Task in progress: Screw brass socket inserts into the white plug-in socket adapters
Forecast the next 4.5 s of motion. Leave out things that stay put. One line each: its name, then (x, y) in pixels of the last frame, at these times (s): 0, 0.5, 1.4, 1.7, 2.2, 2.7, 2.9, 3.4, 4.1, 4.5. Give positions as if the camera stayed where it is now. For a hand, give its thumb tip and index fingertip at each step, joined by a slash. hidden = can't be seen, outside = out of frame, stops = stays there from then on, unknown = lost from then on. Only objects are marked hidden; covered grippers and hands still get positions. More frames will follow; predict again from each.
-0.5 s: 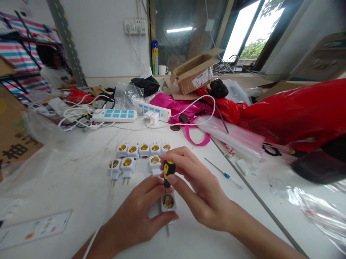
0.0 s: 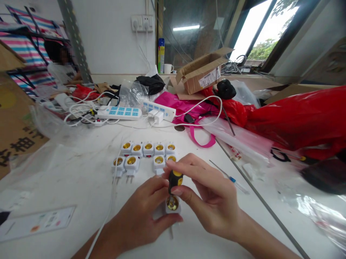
black and yellow screwdriver: (175, 183) (177, 180) (174, 181) (179, 181) (177, 183) (177, 178) (178, 182) (175, 181) (177, 176) (183, 175)
right hand: (174, 189)/(166, 166) (172, 188)/(170, 167) (178, 185)/(169, 163) (172, 188)/(171, 172) (173, 191)/(170, 168) (177, 182)/(169, 162) (171, 190)/(174, 171) (178, 185)/(169, 164) (178, 180)/(170, 161) (175, 185)/(176, 163)

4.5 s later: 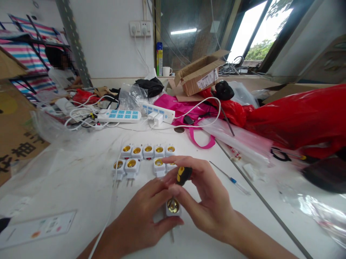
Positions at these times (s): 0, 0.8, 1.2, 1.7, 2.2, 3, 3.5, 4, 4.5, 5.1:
black and yellow screwdriver: (182, 177) (183, 175) (180, 180) (180, 179) (178, 183) (179, 183) (178, 190) (174, 189) (181, 186) (180, 188)
left hand: (182, 219)/(181, 194) (184, 221)/(180, 197) (183, 217)/(178, 196) (185, 219)/(179, 197) (183, 216)/(179, 199) (182, 219)/(178, 196) (182, 222)/(180, 194) (184, 223)/(180, 199) stops
right hand: (175, 187)/(175, 165) (189, 177)/(185, 156) (186, 187)/(180, 163) (185, 184)/(179, 162) (178, 192)/(175, 169) (181, 190)/(178, 168) (178, 197)/(172, 178) (174, 193)/(164, 181) (172, 193)/(171, 178) (176, 185)/(168, 183)

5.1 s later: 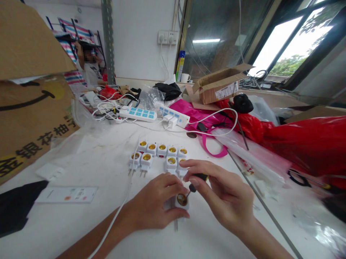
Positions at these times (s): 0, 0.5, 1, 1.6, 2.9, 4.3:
right hand: (192, 180)/(188, 174) (192, 178)/(191, 165) (186, 192)/(186, 173) (185, 197)/(188, 173) (189, 184)/(191, 170) (199, 184)/(189, 168)

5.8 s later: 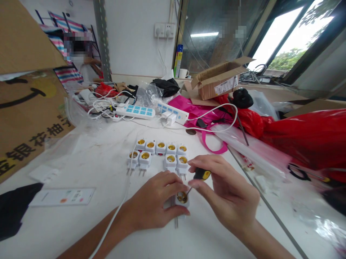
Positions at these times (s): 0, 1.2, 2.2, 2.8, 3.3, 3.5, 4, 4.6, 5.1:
black and yellow screwdriver: (198, 177) (196, 176) (199, 174) (219, 164) (204, 176) (200, 179) (200, 178) (206, 173) (204, 177)
white plug-in socket adapter: (182, 201) (181, 201) (180, 201) (179, 189) (175, 175) (174, 174) (176, 174) (182, 172) (181, 170)
brass socket insert: (182, 197) (181, 197) (181, 196) (180, 187) (174, 177) (172, 177) (172, 177) (175, 176) (175, 173)
left hand: (192, 214)/(190, 194) (190, 214)/(189, 194) (189, 214)/(189, 192) (183, 198)/(179, 195) (172, 180)/(175, 180) (171, 180)/(178, 181) (172, 181)/(174, 184) (168, 179)/(179, 182) (166, 176)/(177, 181)
right hand: (192, 181)/(195, 165) (202, 177)/(194, 159) (205, 168)/(203, 150) (221, 146)/(217, 139) (181, 175)/(178, 164) (178, 178)/(173, 164) (182, 173)/(172, 158) (187, 168)/(177, 160) (184, 178)/(176, 159)

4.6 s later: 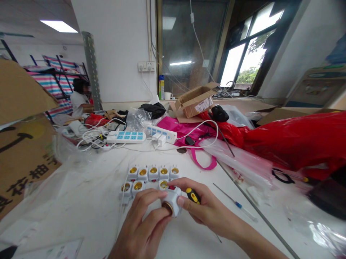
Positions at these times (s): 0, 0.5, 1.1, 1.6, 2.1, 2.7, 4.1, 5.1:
black and yellow screwdriver: (195, 199) (195, 202) (196, 201) (187, 217) (201, 202) (215, 177) (202, 167) (191, 201)
white plug-in socket adapter: (172, 201) (172, 199) (175, 197) (167, 224) (167, 227) (167, 227) (167, 227) (169, 216)
brass socket insert: (167, 207) (167, 203) (158, 197) (156, 194) (148, 188) (143, 184) (150, 187) (149, 186)
left hand: (161, 211)/(171, 213) (159, 209)/(169, 212) (153, 204)/(154, 192) (152, 199)/(157, 190) (149, 195)/(151, 183) (146, 191)/(145, 181) (148, 194)/(152, 186) (147, 193)/(152, 182)
right hand: (176, 196)/(168, 188) (175, 208)/(167, 186) (176, 206)/(169, 190) (172, 235)/(160, 214) (180, 200)/(177, 189) (214, 155)/(212, 161) (207, 157)/(199, 160) (173, 223)/(176, 208)

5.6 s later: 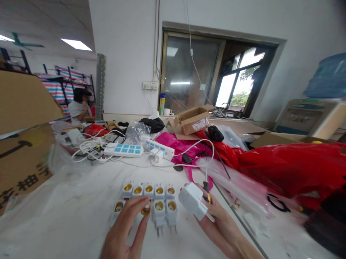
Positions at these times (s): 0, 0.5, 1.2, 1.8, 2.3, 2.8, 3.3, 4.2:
black and yellow screwdriver: (207, 189) (195, 224) (185, 234) (204, 203) (209, 221) (204, 241) (202, 203) (185, 225)
white plug-in socket adapter: (193, 201) (167, 221) (163, 234) (174, 212) (174, 215) (176, 209) (192, 187) (173, 211)
brass socket insert: (146, 208) (149, 211) (159, 230) (149, 214) (150, 215) (157, 223) (170, 258) outside
left hand: (142, 216)/(148, 204) (146, 220)/(151, 205) (155, 235)/(163, 222) (148, 222)/(152, 209) (148, 221)/(153, 208) (154, 230)/(161, 215) outside/(179, 256) outside/(171, 233)
right hand: (200, 201)/(201, 197) (174, 228)/(190, 229) (168, 247)/(178, 236) (179, 209)/(196, 212) (179, 222)/(199, 230) (183, 222)/(195, 238) (197, 196)/(193, 187) (176, 211)/(162, 214)

